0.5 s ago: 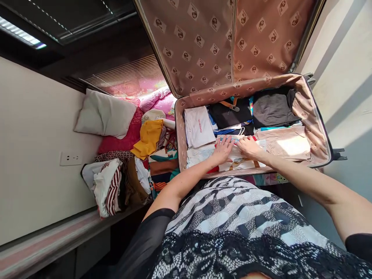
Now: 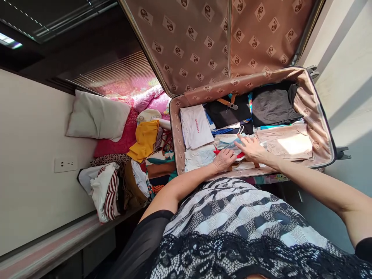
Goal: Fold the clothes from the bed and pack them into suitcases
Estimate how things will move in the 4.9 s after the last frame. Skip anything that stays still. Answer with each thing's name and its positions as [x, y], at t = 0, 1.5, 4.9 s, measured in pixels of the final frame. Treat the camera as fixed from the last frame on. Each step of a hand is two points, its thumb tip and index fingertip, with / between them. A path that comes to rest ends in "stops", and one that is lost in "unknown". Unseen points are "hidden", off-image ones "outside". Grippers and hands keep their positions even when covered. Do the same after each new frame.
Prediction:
stack of folded white, red and blue clothes: [235, 153] [237, 157] [236, 125]
left hand: [233, 158]/[234, 157] [231, 163]/[234, 158] [216, 130]/[231, 130]
right hand: [245, 152]/[236, 144] [247, 158]/[238, 152] [255, 134]/[242, 120]

